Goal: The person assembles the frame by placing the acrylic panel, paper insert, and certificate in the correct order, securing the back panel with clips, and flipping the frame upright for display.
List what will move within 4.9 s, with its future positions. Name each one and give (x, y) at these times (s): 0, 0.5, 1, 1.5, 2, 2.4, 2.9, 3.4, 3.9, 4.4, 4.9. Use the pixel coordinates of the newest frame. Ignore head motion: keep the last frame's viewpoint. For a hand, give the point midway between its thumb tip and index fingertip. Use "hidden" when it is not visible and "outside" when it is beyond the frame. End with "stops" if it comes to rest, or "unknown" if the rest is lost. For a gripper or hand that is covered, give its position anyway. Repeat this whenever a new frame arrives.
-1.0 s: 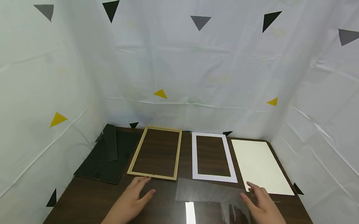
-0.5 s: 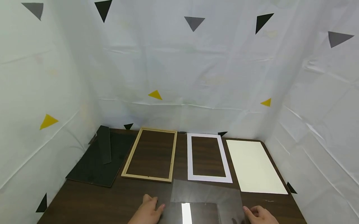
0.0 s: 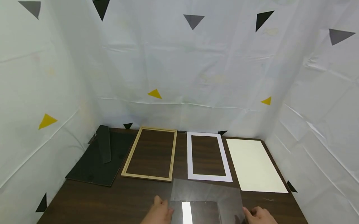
clear acrylic panel: (205, 205) (206, 205) (207, 205) (210, 203) (210, 199) (210, 193) (193, 172) (181, 166) (177, 166) (176, 167) hidden
left hand: (174, 203) (178, 201) (179, 203) (180, 202) (178, 200) (177, 197) (163, 171) (153, 159) (149, 161) (147, 164) unknown
right hand: (245, 209) (241, 208) (240, 207) (244, 202) (247, 196) (246, 191) (227, 180) (215, 172) (206, 170) (204, 172) unknown

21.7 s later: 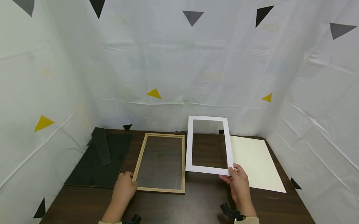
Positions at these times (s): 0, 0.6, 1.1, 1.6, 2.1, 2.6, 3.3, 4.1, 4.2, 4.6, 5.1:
clear acrylic panel: (162, 161) (164, 160) (169, 160) (172, 160) (172, 160) (172, 160) (172, 160) (173, 160) (172, 160) (173, 160) hidden
wooden picture frame: (162, 161) (164, 160) (169, 160) (171, 160) (172, 160) (172, 160) (172, 160) (173, 160) (172, 160) (173, 161) hidden
white paper mat border: (209, 144) (190, 149) (179, 157) (174, 157) (172, 158) (172, 158) (172, 160) (173, 160) (172, 160) (173, 160) hidden
left hand: (137, 176) (141, 173) (145, 176) (149, 175) (150, 175) (151, 175) (156, 175) (156, 176) (155, 176) (153, 179) unknown
right hand: (227, 163) (210, 166) (200, 169) (194, 170) (193, 171) (193, 174) (192, 176) (193, 176) (192, 177) (207, 171) unknown

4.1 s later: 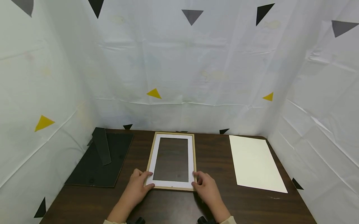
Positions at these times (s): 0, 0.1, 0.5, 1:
right hand: (193, 175) (192, 177) (207, 171) unknown

